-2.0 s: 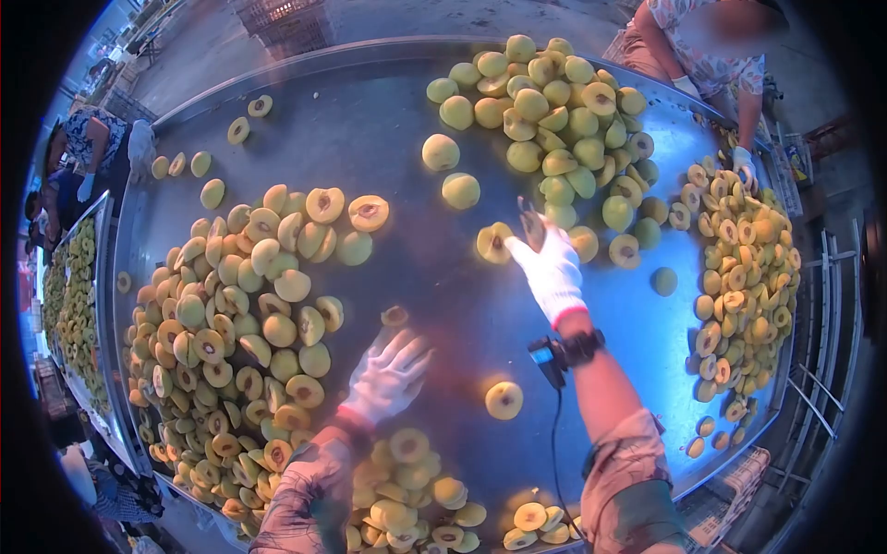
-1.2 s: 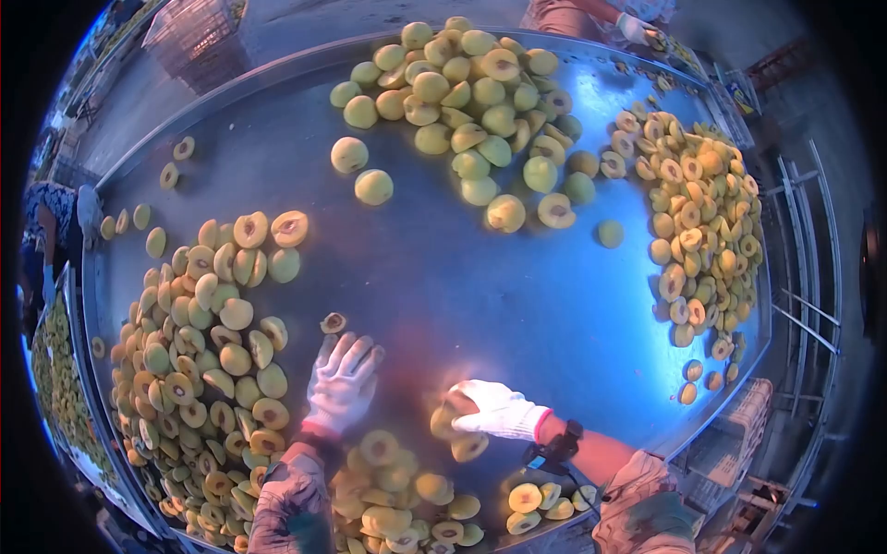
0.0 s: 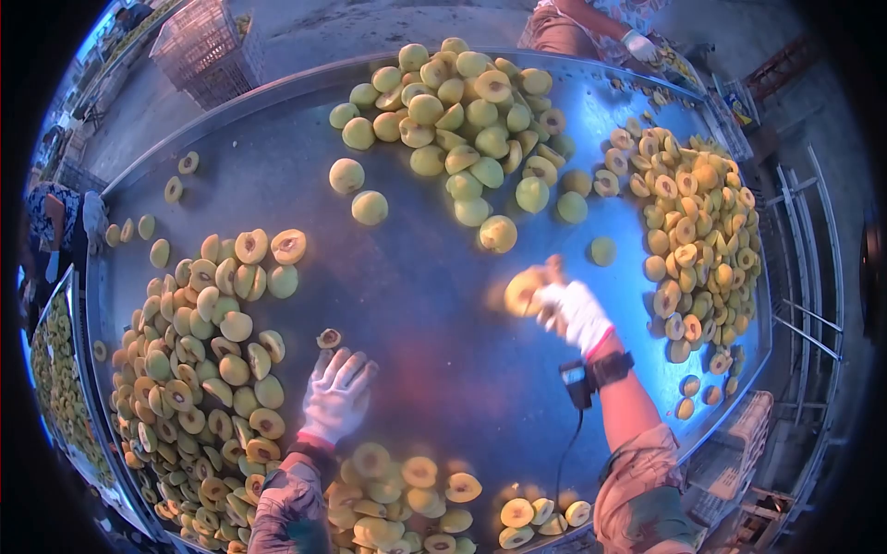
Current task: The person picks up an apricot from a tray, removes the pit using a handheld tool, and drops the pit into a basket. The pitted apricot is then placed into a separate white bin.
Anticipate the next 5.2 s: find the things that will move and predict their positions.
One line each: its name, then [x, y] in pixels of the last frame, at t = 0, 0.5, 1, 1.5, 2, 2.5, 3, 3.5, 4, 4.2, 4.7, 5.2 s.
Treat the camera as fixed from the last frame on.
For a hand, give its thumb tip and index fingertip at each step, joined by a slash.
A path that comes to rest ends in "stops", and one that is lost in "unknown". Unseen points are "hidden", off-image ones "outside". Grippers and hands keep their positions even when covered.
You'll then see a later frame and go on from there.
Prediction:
wooden-handled pitting tool: [553, 270] [577, 166] [563, 180] [513, 366] [584, 177] [560, 160] [542, 144] [540, 159] [546, 324] [523, 385] [488, 426] [430, 511]
yellow apricot half: [525, 292] [401, 392] [401, 392] [401, 392] [401, 392] [401, 392] [401, 392] [401, 392] [401, 392] [401, 392] hidden hidden
yellow apricot half: hidden hidden [545, 193] [498, 394] [471, 437] [471, 437] [471, 437] [471, 437] [471, 437] [471, 437] [471, 437] hidden
pair of apricot halves: hidden hidden [542, 142] [542, 142] [542, 142] [540, 157] [510, 137] [507, 155] [494, 339] [476, 403] [451, 462] [399, 533]
bunch of apricot halves: [388, 506] [388, 506] [388, 506] [388, 506] [388, 506] [388, 506] [388, 506] [388, 506] [388, 506] [388, 506] [388, 506] [377, 551]
left hand: [362, 392]/[372, 369] [362, 394]/[371, 367] [363, 392]/[370, 368] [362, 391]/[370, 366] [362, 394]/[370, 369] [362, 393]/[368, 370] [362, 391]/[367, 369] [362, 392]/[365, 370] [361, 393]/[369, 368] [363, 393]/[371, 367] [428, 410]/[430, 388] [362, 494]/[366, 483]
right hand: [538, 294]/[535, 296] [559, 164]/[569, 160] [546, 194]/[557, 203] [505, 389]/[508, 377] [564, 182]/[567, 176] [542, 170]/[552, 173] [510, 151]/[526, 142] [508, 163]/[518, 160] [518, 347]/[514, 327] [497, 409]/[498, 383] [464, 448]/[470, 420] [416, 521]/[417, 501]

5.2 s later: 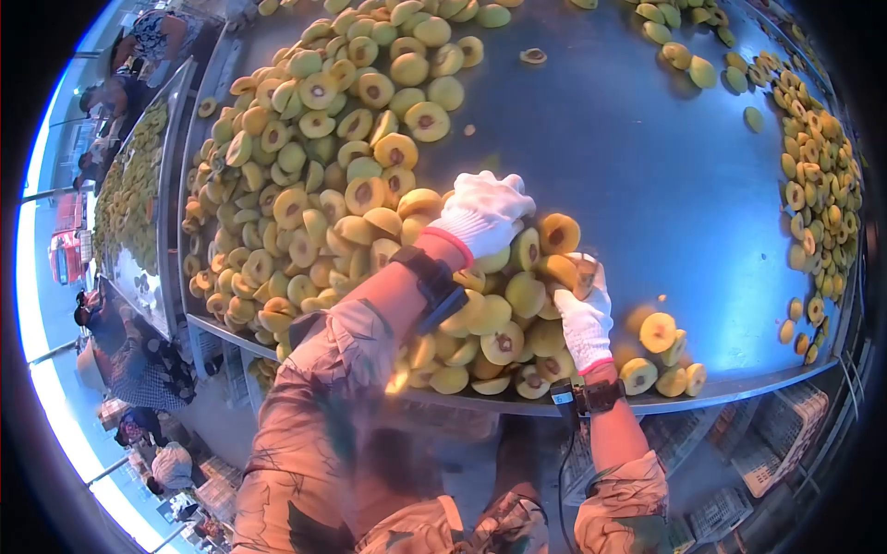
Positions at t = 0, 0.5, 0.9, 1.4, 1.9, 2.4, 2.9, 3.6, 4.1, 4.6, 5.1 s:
wooden-handled pitting tool: [583, 277] [488, 247] [580, 350] [648, 405] [672, 399] [504, 440] [402, 509] [416, 467] [454, 466] [466, 465] [426, 467]
yellow-green apricot half: [638, 375] [638, 375] [638, 375] [639, 376] [654, 375] [493, 376] [362, 444] [407, 427] [442, 440] [458, 416] [411, 406]
pair of apricot halves: [559, 270] [466, 236] hidden hidden hidden hidden hidden hidden hidden hidden hidden
bunch of apricot halves: [496, 319] [422, 304] [428, 283] stops
left hand: [515, 223]/[522, 215] [430, 215]/[441, 188] [418, 212]/[426, 168] [345, 224]/[347, 184] [302, 215]/[302, 179] [388, 462]/[393, 458] [304, 466]/[341, 463] [376, 446]/[398, 442] [428, 459]/[445, 460] [445, 441]/[459, 430] [376, 414]/[405, 420]
right hand: [559, 291]/[572, 260] [490, 262]/[499, 234] [560, 355]/[588, 339] [631, 402]/[653, 396] [650, 397]/[665, 376] [486, 447]/[478, 404] [392, 513]/[395, 490] [403, 475]/[419, 460] [438, 473]/[455, 459] [447, 469]/[466, 459] [415, 473]/[420, 463]

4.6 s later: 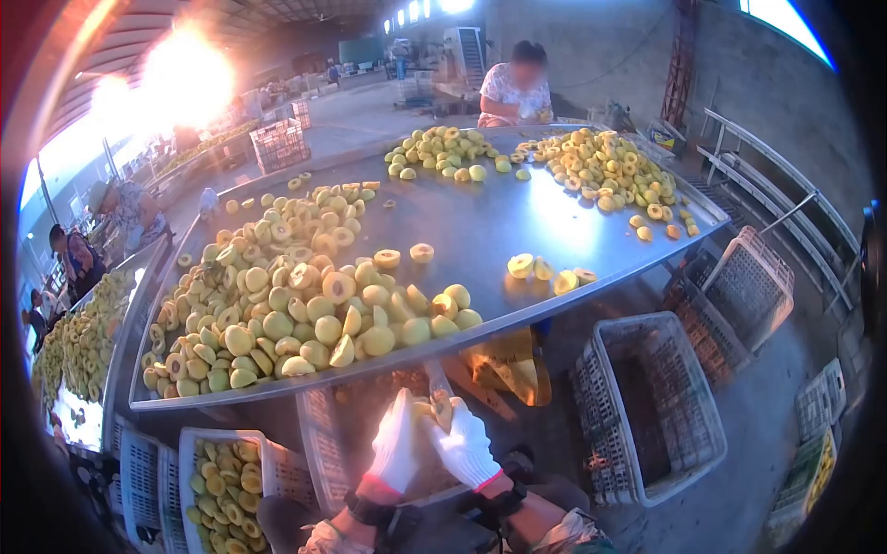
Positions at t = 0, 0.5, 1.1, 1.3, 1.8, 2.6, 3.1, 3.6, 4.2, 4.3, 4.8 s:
wooden-handled pitting tool: [442, 409] [401, 434] [396, 438] [395, 441] [394, 450] [394, 456] [410, 443] [401, 451] [410, 458] stops
yellow-green apricot half: [421, 414] [366, 419] [378, 425] [377, 426] [379, 426] [395, 434] [401, 423] [403, 429] stops
left hand: [409, 401]/[422, 402] [332, 395]/[362, 394] [344, 403]/[369, 403] [348, 408]/[369, 406] [358, 403]/[377, 409] [390, 405]/[404, 423] [370, 397]/[401, 402] [378, 400]/[407, 416] [374, 402]/[406, 417] [374, 400]/[407, 418] [371, 405]/[401, 409]
right hand: [425, 420]/[441, 409] [391, 449]/[395, 446] [388, 456]/[407, 449] [386, 459]/[405, 449] [385, 467]/[404, 459] [388, 470]/[399, 472] [396, 460]/[409, 454] [394, 470]/[402, 470] [400, 476]/[414, 468] stops

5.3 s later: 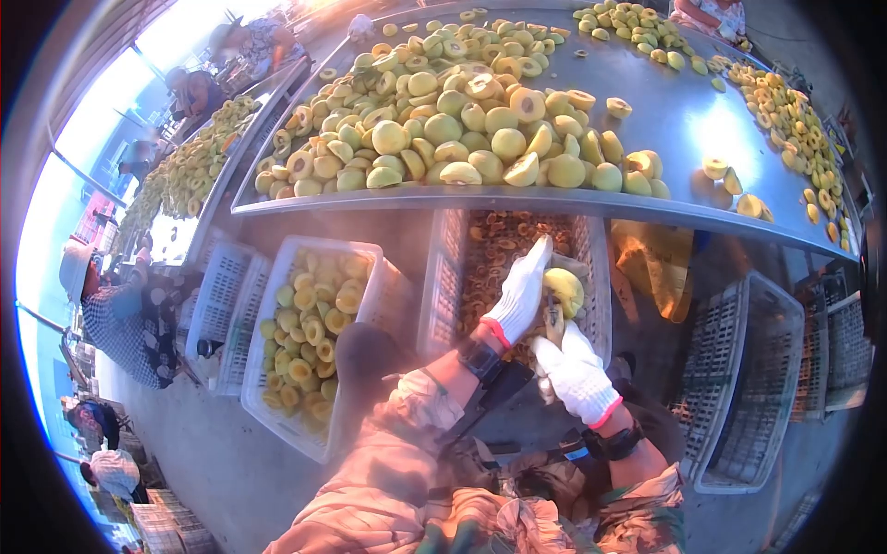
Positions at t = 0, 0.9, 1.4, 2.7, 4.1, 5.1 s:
wooden-handled pitting tool: [553, 320] [527, 325] [520, 322] [536, 322] [756, 319] [747, 320]
yellow-green apricot half: [563, 291] [538, 294] [534, 295] [269, 332] hidden hidden
yellow apricot half: [715, 168] [715, 168] [715, 168] hidden [721, 166] [723, 201]
left hand: [543, 242]/[571, 270] [516, 234]/[548, 271] [507, 242]/[544, 273] [275, 339]/[266, 318] [730, 151]/[721, 137] [749, 214]/[747, 201]
right hand: [540, 339]/[552, 332] [519, 342]/[526, 350] [514, 343]/[512, 349] [528, 343]/[548, 333] [742, 316]/[736, 317] [735, 320]/[729, 321]

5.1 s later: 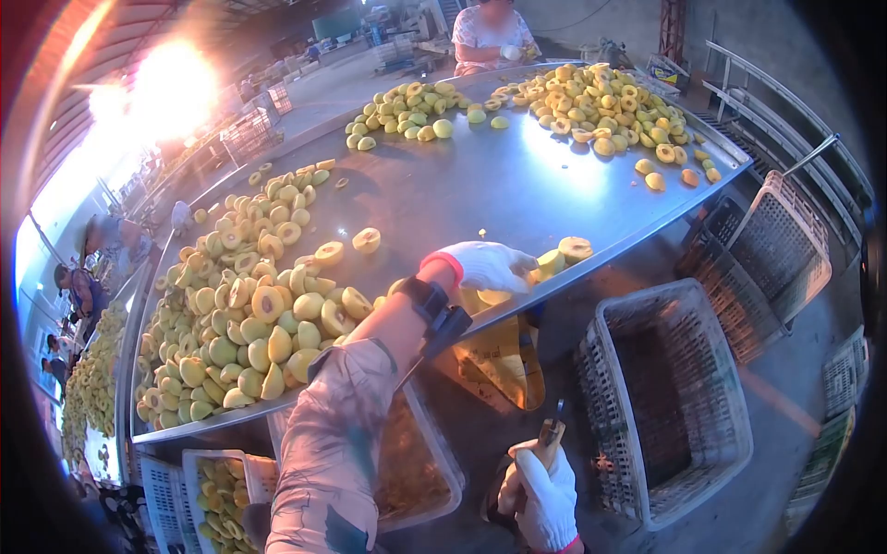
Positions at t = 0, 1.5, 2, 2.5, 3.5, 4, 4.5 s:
wooden-handled pitting tool: [550, 435] [542, 428] [512, 437] [498, 439] [501, 432] [335, 494] [298, 498]
yellow apricot half: hidden hidden hidden [421, 325] [445, 298] [288, 447] [294, 471]
yellow apricot half: [495, 291] [516, 269] stops
left hand: [529, 290]/[534, 263] [464, 248]/[464, 231] [401, 295]/[397, 274] [390, 277]/[394, 258] [441, 309]/[451, 278] [238, 447]/[261, 438] [249, 466]/[266, 456]
right hand: [525, 450]/[521, 449] [515, 448]/[511, 448] [484, 452]/[483, 450] [473, 451]/[473, 450] [476, 450]/[475, 448] [329, 512]/[332, 497] [294, 516]/[304, 512]

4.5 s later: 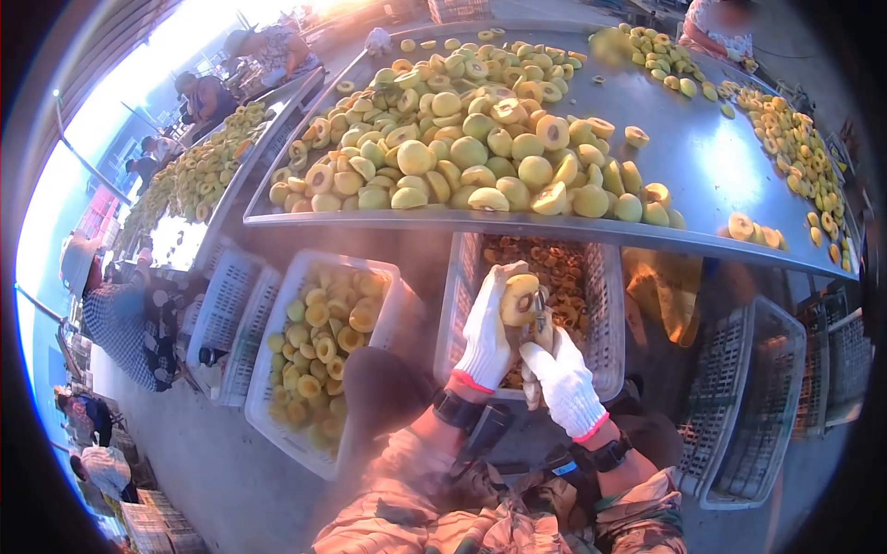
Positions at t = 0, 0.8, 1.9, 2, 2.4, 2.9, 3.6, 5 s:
wooden-handled pitting tool: [542, 325] [544, 329] [555, 328] [554, 330] [551, 336] [553, 344] [559, 337] [555, 334]
yellow apricot half: [520, 299] [537, 304] [534, 308] [538, 310] [537, 312] [546, 310] [527, 305] [529, 309]
left hand: [499, 271]/[519, 268] [521, 281]/[534, 278] [527, 283]/[540, 277] [528, 284]/[544, 278] [521, 281]/[542, 284] [532, 281]/[548, 283] [502, 265]/[523, 276] [508, 281]/[537, 278]
right hand: [528, 344]/[530, 345] [526, 351]/[530, 352] [537, 349]/[540, 351] [535, 351]/[541, 353] [534, 359]/[536, 361] [531, 365]/[540, 366] [544, 354]/[549, 358] [539, 357]/[548, 354]

